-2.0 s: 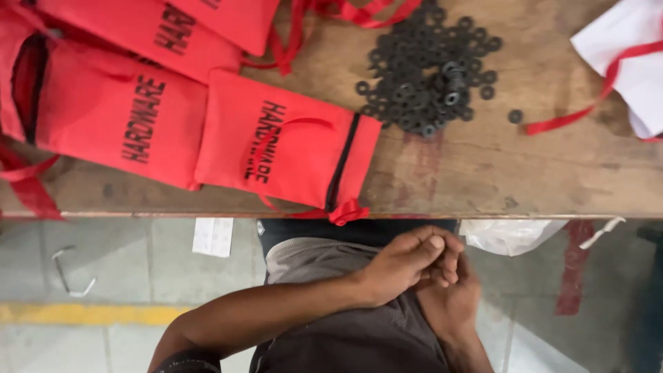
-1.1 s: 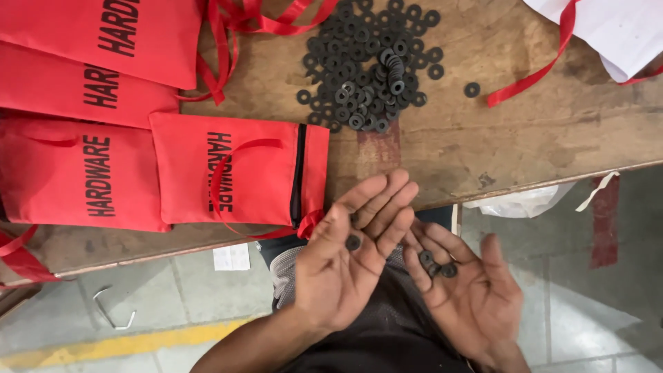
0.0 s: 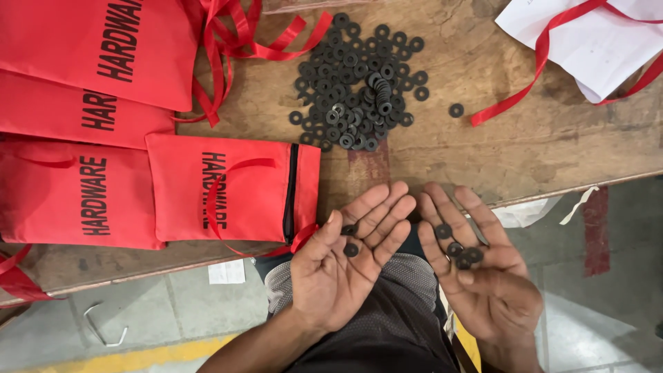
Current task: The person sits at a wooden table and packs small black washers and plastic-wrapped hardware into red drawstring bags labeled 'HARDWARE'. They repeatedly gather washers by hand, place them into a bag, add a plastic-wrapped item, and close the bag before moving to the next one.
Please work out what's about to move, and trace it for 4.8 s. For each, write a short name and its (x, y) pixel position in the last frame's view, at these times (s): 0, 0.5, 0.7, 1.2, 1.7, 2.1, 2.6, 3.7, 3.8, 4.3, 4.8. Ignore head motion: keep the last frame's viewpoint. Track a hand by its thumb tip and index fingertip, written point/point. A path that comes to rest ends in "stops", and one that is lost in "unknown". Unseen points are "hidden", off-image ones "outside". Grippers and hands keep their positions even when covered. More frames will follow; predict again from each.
red HARDWARE zip bag: (233, 190) (233, 190) (233, 190) (233, 190) (233, 190) (233, 190) (233, 190) (224, 182) (221, 189) (185, 198) (181, 205)
handful of black washers: (461, 251) (463, 246) (463, 247) (462, 246) (460, 245) (454, 240) (446, 238) (338, 221) (320, 221) (226, 243) hidden
left hand: (334, 212)/(383, 190) (336, 211)/(386, 188) (334, 210)/(385, 187) (311, 204)/(386, 178) (305, 206)/(379, 171) (304, 204)/(374, 165) (302, 213)/(364, 165) (274, 216)/(263, 214) (272, 223)/(260, 221) (167, 248)/(143, 244) (155, 255)/(137, 253)
right hand: (466, 278)/(457, 192) (464, 261)/(462, 188) (463, 269)/(463, 186) (523, 243)/(463, 187) (545, 233)/(460, 187) (541, 225)/(455, 178) (522, 216)/(450, 175) (362, 170)/(319, 173) (341, 167)/(298, 168) (267, 151)/(180, 186) (240, 179)/(178, 195)

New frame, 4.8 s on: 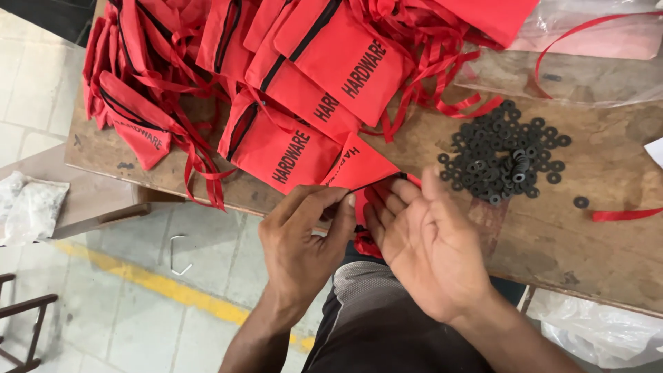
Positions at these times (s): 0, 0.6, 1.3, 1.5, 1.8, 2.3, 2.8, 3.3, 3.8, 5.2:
red HARDWARE zip bag: (363, 174) (366, 190) (394, 202) (388, 201) (392, 198) (387, 200) (372, 191) stops
plastic-wrapped white packet: hidden hidden hidden hidden hidden outside (535, 205) (466, 239) (461, 257) (522, 255)
left hand: (350, 198)/(343, 191) (356, 208)/(352, 202) (409, 226)/(401, 219) (416, 223)/(409, 218) (419, 223)/(413, 218) (420, 223)/(414, 221) (485, 233)/(478, 174) (469, 202)/(479, 195) (462, 258)/(444, 255) (473, 352)/(505, 254)
right hand: (438, 167)/(368, 166) (451, 254)/(418, 226) outside outside outside outside (605, 155)/(595, 141) (572, 186)/(562, 176) (469, 286)/(468, 271) (597, 163)/(627, 170)

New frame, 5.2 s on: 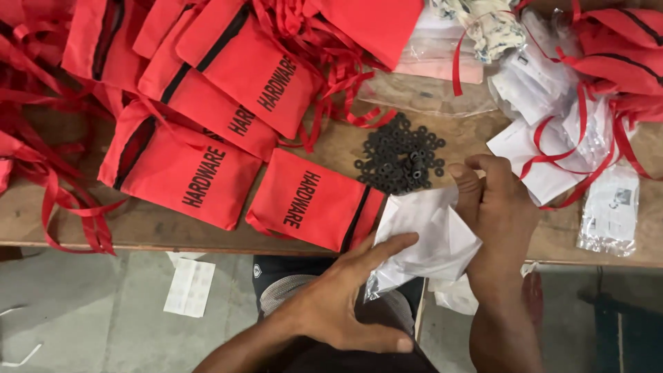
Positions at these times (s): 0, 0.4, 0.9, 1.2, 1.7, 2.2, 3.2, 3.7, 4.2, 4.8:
red HARDWARE zip bag: (313, 202) (313, 202) (313, 202) (313, 202) (313, 202) (313, 202) (339, 189) (347, 187) (338, 189) (334, 190)
plastic-wrapped white packet: (423, 238) (393, 232) (387, 231) (394, 213) (398, 257) (393, 268) (378, 248) (369, 242) (369, 236) (374, 235)
left hand: (402, 327)/(413, 239) (384, 258)/(359, 268) (355, 230)/(328, 183) (375, 233)/(369, 207) (369, 245)/(361, 250) (392, 284)/(381, 244) (358, 223)/(353, 219) (364, 226)/(367, 218) (358, 221)/(357, 203) (356, 233)/(357, 209)
right hand: (458, 163)/(474, 166) (449, 182)/(460, 150) (421, 235)/(420, 224) (421, 222)/(422, 208) (455, 281)/(433, 253) (408, 283)/(419, 260) (386, 244)/(388, 233) (376, 244)/(370, 230) (378, 231)/(370, 204) (376, 236)/(387, 213)

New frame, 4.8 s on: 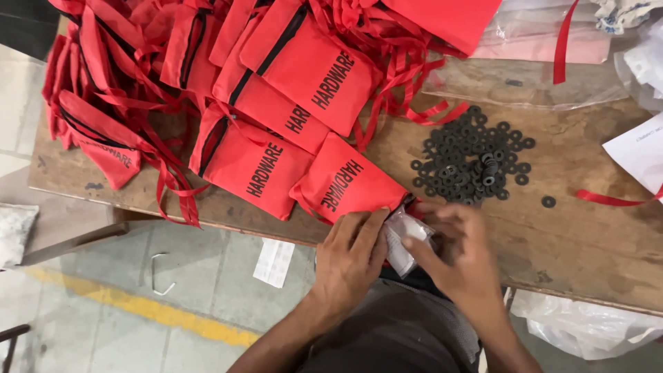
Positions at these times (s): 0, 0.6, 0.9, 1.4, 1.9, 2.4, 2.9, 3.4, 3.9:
red HARDWARE zip bag: (350, 189) (342, 195) (339, 197) (324, 203) (319, 209) (304, 211) (298, 214) (297, 212) (305, 210)
left hand: (383, 233)/(384, 209) (381, 233)/(386, 211) (380, 235)/(393, 199) (366, 253)/(349, 224) (375, 271)/(354, 252) (369, 269)/(349, 252) (363, 265)/(352, 244) (364, 261)/(346, 237) (344, 260)/(325, 254)
right hand: (406, 239)/(421, 216) (399, 241)/(392, 224) (400, 229)/(406, 227) (403, 274)/(389, 253) (390, 269)/(391, 255) (378, 273)/(376, 253) (378, 269)/(366, 255) (377, 259)/(375, 248) (425, 210)/(430, 206)

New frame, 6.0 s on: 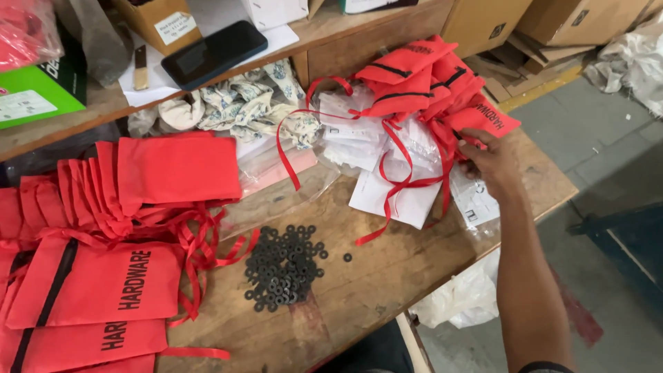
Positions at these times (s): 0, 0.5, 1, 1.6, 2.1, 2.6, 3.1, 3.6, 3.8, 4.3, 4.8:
red HARDWARE zip bag: (480, 120) (452, 133) (452, 133) (452, 133) (452, 133) (452, 133) (452, 133) hidden hidden hidden hidden
plastic-wrapped printed packet: (476, 202) (457, 205) (435, 237) stops
bunch of plastic-wrapped packets: (416, 143) (416, 143) (416, 143) (395, 135) (386, 129) (353, 159) (362, 175) stops
right hand: (465, 143)/(465, 134) (437, 220)/(457, 196) (456, 261)/(456, 243) (402, 149)/(405, 115) (387, 146)/(389, 112) (360, 189)/(343, 175) (383, 188)/(370, 181) (321, 266)/(308, 264) (302, 281)/(287, 275) (291, 319)/(261, 315) (319, 307)/(297, 304)

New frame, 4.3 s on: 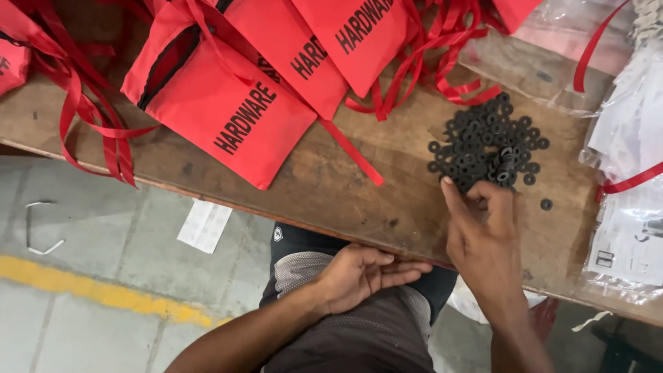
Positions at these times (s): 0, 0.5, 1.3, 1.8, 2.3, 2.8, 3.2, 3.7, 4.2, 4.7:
small black washer: (445, 180) (445, 189) (438, 208) (431, 217) (430, 218) (394, 267) stops
small black washer: (433, 167) (433, 167) (433, 167) (433, 167) (433, 167) (433, 167) (426, 181) (420, 207) (376, 255) (379, 255)
left hand: (387, 256)/(415, 247) (387, 251)/(417, 251) (384, 224)/(428, 245) (389, 230)/(429, 246) (389, 232)/(428, 246) (389, 242)/(417, 244) (388, 232)/(425, 245) stops
right hand: (458, 216)/(442, 188) (490, 231)/(483, 211) (436, 225)/(441, 205) (443, 232)/(438, 212) (443, 232)/(431, 208) (433, 274)/(409, 251) (447, 213)/(429, 184) (433, 221)/(423, 199) (441, 268)/(429, 249) (476, 229)/(477, 216)

